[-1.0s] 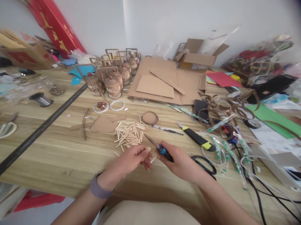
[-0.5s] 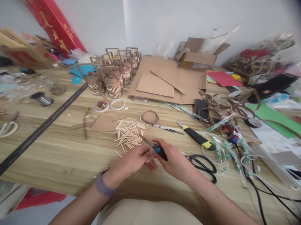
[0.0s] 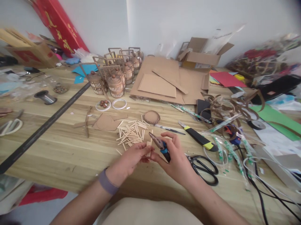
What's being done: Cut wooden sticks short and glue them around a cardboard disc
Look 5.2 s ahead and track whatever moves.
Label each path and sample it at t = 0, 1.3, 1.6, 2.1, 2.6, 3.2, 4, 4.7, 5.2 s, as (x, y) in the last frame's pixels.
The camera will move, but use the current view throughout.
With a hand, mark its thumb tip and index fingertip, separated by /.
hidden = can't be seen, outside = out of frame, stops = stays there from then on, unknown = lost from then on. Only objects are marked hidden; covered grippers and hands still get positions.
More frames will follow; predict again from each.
blue-handled pliers: (162, 146) (168, 165) (168, 164) (168, 163) (166, 164) (163, 161) (158, 146) (160, 148) (159, 157)
small bunch of short wooden sticks: (150, 146) (155, 159) (155, 158) (156, 158) (154, 158) (153, 156) (152, 150) (151, 154) (146, 150)
left hand: (157, 146)/(155, 151) (162, 162)/(161, 171) (162, 160)/(161, 171) (163, 160)/(159, 173) (157, 159)/(154, 171) (153, 155)/(150, 167) (142, 154)/(147, 157) (158, 152)/(158, 160) (154, 149)/(152, 158)
right hand: (154, 154)/(154, 141) (170, 180)/(163, 176) (169, 179)/(159, 172) (170, 180)/(163, 173) (168, 180)/(160, 173) (165, 176)/(159, 170) (158, 148)/(159, 149) (156, 154)/(156, 150) (152, 165)/(152, 154)

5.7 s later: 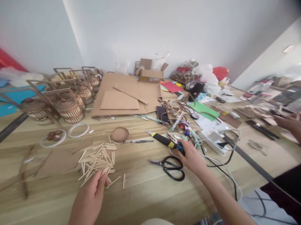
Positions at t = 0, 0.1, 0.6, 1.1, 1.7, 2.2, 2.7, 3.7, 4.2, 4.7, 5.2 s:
blue-handled pliers: (178, 144) (185, 142) (190, 130) (189, 131) (141, 142) (146, 136) stops
bare wooden chopstick: hidden hidden hidden hidden hidden hidden hidden hidden (140, 119) (162, 135) (122, 175)
bare wooden chopstick: hidden hidden hidden hidden hidden hidden hidden hidden (140, 119) (162, 135) (122, 176)
chopstick pair in green-printed wrapper: hidden hidden hidden hidden hidden hidden (144, 118) (144, 118) (139, 118) (152, 127) (145, 161)
clear green-printed chopstick wrapper: hidden hidden hidden hidden hidden hidden hidden hidden (141, 119) (162, 135) (128, 179)
left hand: (106, 173)/(105, 183) (104, 173)/(106, 173) (106, 176)/(110, 165) (114, 180)/(116, 169) (118, 189)/(124, 183) (126, 191)/(127, 184) (125, 193)/(126, 184) (129, 195)/(132, 188) (126, 195)/(128, 190) (126, 194)/(132, 188) (113, 170)/(118, 164)
right hand: (177, 149)/(174, 144) (184, 145)/(182, 141) (191, 134)/(188, 131) (187, 134)/(186, 131) (146, 147)/(144, 143) (146, 141)/(147, 135) (146, 120)/(147, 116) (177, 129)/(177, 125) (143, 124)/(144, 121) (168, 138)/(168, 143) (138, 183)/(135, 194)

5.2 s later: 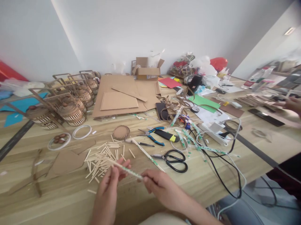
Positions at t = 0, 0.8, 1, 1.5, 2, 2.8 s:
bare wooden chopstick: (127, 170) (116, 167) (119, 175) (102, 178) (99, 181) (102, 187)
bare wooden chopstick: (127, 171) (116, 169) (119, 176) (101, 180) (98, 183) (100, 189)
bunch of empty plastic chopstick wrappers: (193, 141) (193, 141) (193, 141) (190, 138) (193, 134) (177, 131)
clear green-printed chopstick wrapper: (133, 173) (130, 175) (134, 182) (189, 139) (194, 137) (177, 133)
left hand: (117, 165)/(122, 161) (105, 160)/(110, 155) (92, 161)/(97, 160) (74, 170)/(78, 166) (70, 168)/(75, 168) (73, 165)/(78, 168)
right hand: (143, 177)/(141, 187) (132, 177)/(132, 193) (142, 183)/(139, 196) (190, 140)/(193, 142) (202, 134)/(199, 133) (178, 133)/(181, 133)

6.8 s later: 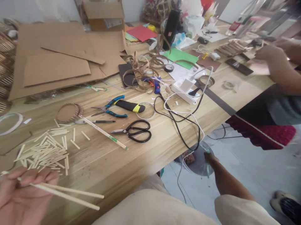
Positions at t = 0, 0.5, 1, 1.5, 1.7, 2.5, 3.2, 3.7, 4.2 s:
bare wooden chopstick: hidden hidden (90, 161) (82, 165) (82, 161) (95, 126) (65, 139) (68, 139) (67, 137)
bare wooden chopstick: hidden hidden (90, 162) (82, 166) (82, 163) (61, 137) (56, 136) (77, 126) (56, 137)

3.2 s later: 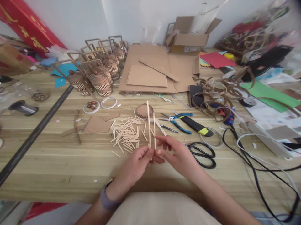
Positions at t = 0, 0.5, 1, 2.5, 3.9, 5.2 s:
blue-handled pliers: (173, 119) (173, 119) (173, 119) (184, 122) (172, 160) (166, 163)
bare wooden chopstick: (149, 127) (164, 127) (149, 128) (144, 133) (152, 135) (159, 141)
left hand: (157, 148)/(159, 158) (162, 155)/(165, 157) (159, 146)/(159, 150) (150, 149)/(150, 156) (156, 156)/(158, 164) (162, 162)/(166, 173)
right hand: (154, 151)/(153, 140) (155, 149)/(160, 155) (153, 156)/(153, 142) (193, 130)/(184, 119) (188, 184)/(172, 171) (182, 184)/(164, 172)

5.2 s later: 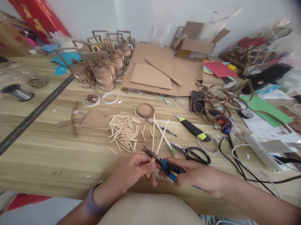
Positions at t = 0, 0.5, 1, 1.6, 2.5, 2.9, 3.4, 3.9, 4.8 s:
blue-handled pliers: (165, 164) (166, 164) (166, 166) (165, 164) (163, 161) (164, 149) (155, 139) (152, 136) (154, 147)
bare wooden chopstick: (161, 142) (162, 143) (163, 143) (162, 144) (160, 126) (160, 126) (160, 126) (170, 130) (164, 138)
left hand: (160, 164)/(163, 175) (163, 164)/(161, 179) (162, 164)/(162, 176) (161, 159)/(160, 172) (150, 152)/(150, 163) (144, 147)/(145, 157) (141, 151)/(146, 153) (142, 148)/(144, 155) (160, 156)/(157, 161)
right hand: (179, 187)/(161, 174) (176, 186)/(164, 177) (175, 184)/(166, 178) (176, 186)/(158, 173) (170, 178)/(160, 169) (172, 152)/(160, 143) (154, 143)/(156, 139) (155, 140)/(154, 138) (156, 152)/(148, 143)

